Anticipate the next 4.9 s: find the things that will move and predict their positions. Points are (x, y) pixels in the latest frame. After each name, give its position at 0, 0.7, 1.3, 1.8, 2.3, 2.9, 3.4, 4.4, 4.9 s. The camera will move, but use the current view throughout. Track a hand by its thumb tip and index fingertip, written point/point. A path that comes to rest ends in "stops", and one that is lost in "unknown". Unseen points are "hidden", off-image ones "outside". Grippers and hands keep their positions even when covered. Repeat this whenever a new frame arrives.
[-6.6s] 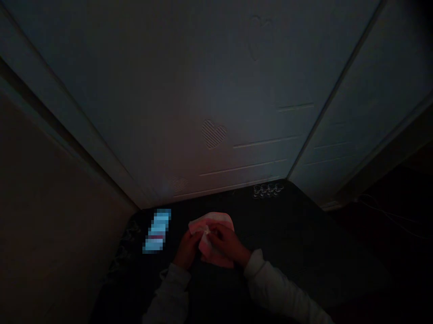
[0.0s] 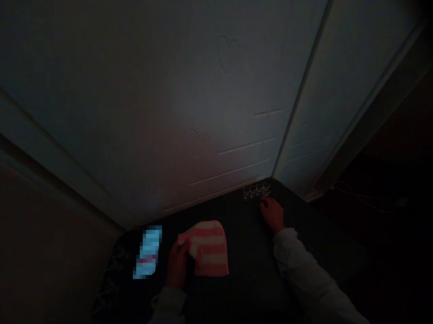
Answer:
pink and white striped cloth: (208, 248) (208, 248) (209, 248) (208, 248) (209, 248) (209, 249) (202, 251) (211, 235) (211, 236)
left hand: (189, 241)/(191, 236) (189, 241)/(191, 236) (189, 240)/(191, 236) (189, 241)/(190, 236) (189, 241)/(191, 235) (190, 240)/(192, 237) (188, 242)/(188, 240) (129, 261)/(129, 251) unknown
right hand: (262, 203)/(262, 200) (263, 203)/(261, 200) (260, 203)/(259, 202) (259, 203)/(257, 203) (258, 203)/(256, 203) (259, 203)/(257, 202) (196, 260)/(195, 263) (213, 236)/(211, 239) (213, 237)/(210, 238)

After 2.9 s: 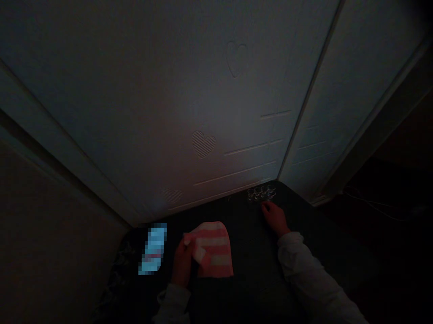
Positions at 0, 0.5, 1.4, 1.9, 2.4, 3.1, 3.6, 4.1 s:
pink and white striped cloth: (212, 248) (206, 251) (214, 235) (215, 236) (215, 235) (215, 235) stops
small metal clip: hidden (124, 257) (124, 257) (124, 257) (162, 248) (209, 236) (213, 243) (201, 244)
left hand: (194, 239)/(196, 236) (192, 241)/(192, 238) (135, 256)/(135, 247) unknown
right hand: (263, 205)/(261, 204) (200, 259)/(198, 261) (217, 236)/(214, 239) (217, 237)/(214, 238) (216, 236)/(214, 239) (221, 231)/(216, 231) (216, 240)/(211, 236) (209, 255)/(198, 250)

